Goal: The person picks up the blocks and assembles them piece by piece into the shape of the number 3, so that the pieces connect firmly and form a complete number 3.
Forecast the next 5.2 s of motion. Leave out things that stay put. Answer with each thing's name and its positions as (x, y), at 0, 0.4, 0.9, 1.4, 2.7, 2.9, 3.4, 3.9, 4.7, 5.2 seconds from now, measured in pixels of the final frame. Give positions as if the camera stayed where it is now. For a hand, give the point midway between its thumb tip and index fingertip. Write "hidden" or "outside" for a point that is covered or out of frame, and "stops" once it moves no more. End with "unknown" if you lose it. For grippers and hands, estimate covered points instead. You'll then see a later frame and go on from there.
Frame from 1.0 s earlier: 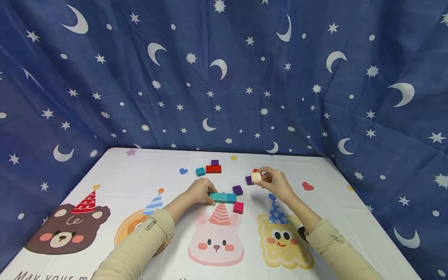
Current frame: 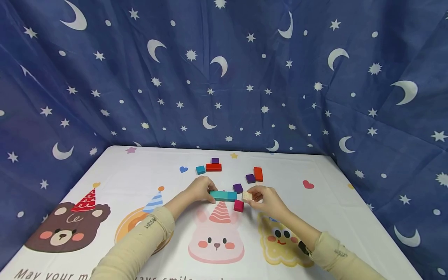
natural wood square block: (247, 197) (244, 207) (241, 216) stops
right hand: (246, 198) (244, 209) (239, 218) (238, 220) (240, 220) (239, 221) (241, 222) (240, 222) (241, 222) (243, 224)

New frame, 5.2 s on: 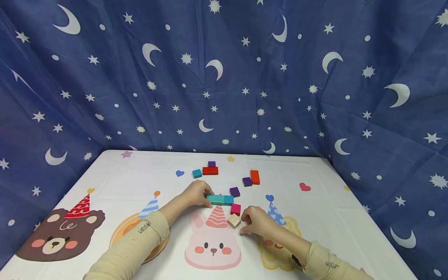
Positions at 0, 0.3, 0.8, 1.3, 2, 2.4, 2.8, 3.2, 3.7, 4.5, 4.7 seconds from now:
left hand: (213, 201) (212, 201) (213, 201) (213, 199) (227, 187) (237, 184) (242, 181) (242, 180) (246, 180) (244, 182) (245, 178)
right hand: (240, 227) (240, 226) (242, 219) (247, 202) (254, 180) (260, 179) (258, 175) (260, 175) (256, 176) stops

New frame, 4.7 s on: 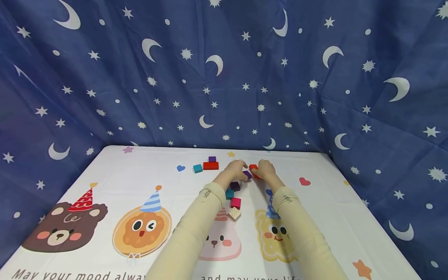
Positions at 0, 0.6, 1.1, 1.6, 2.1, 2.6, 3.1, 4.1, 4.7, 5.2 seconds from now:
orange rectangular block: (254, 170) (257, 167) (256, 166) (260, 165) (260, 163) (247, 170) (237, 182) (222, 202) (216, 214) (213, 217)
purple square block: (247, 175) (238, 172) (232, 173) (229, 173) (223, 176) (215, 181) (208, 190) (200, 202) (195, 204) (195, 207)
left hand: (246, 174) (239, 175) (232, 174) (229, 175) (223, 176) (215, 182) (208, 191) (200, 203) (196, 206) (197, 208)
right hand: (256, 170) (260, 169) (258, 165) (258, 163) (259, 163) (248, 172) (239, 185) (224, 204) (217, 214) (212, 218)

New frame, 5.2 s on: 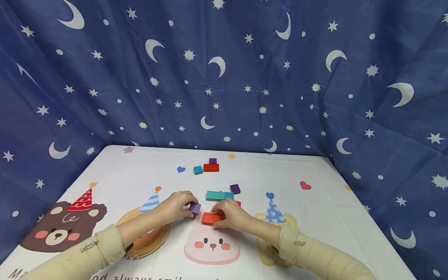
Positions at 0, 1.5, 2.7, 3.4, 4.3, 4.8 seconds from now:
purple square block: (195, 208) (199, 214) stops
left hand: (196, 210) (199, 215) (201, 215) (201, 214) (203, 216) (205, 209)
right hand: (211, 220) (221, 222) (221, 222) (221, 222) (219, 221) (218, 215)

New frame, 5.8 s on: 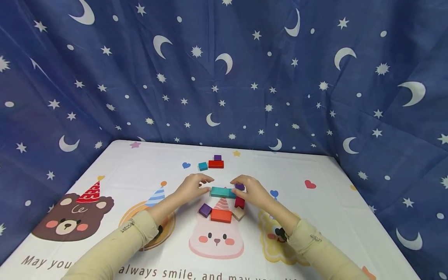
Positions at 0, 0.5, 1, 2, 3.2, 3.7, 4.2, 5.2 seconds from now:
purple square block: (218, 157) (218, 157) (218, 157) (218, 157) hidden (217, 158) (219, 154) (228, 143)
left hand: (212, 185) (216, 185) (217, 191) stops
right hand: (231, 187) (231, 182) (233, 178) (223, 166) (211, 161) (214, 159) (217, 155) (227, 142)

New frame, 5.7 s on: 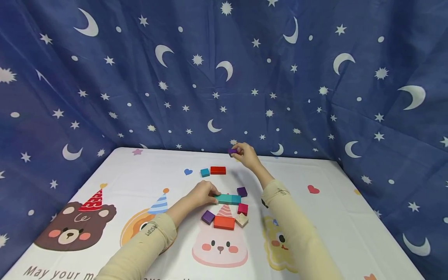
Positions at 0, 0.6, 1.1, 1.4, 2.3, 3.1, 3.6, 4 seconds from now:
purple square block: (233, 152) (237, 158) (240, 165) (239, 170) (237, 180) stops
right hand: (231, 152) (236, 156) (240, 164) (240, 168) (235, 176) (235, 181) stops

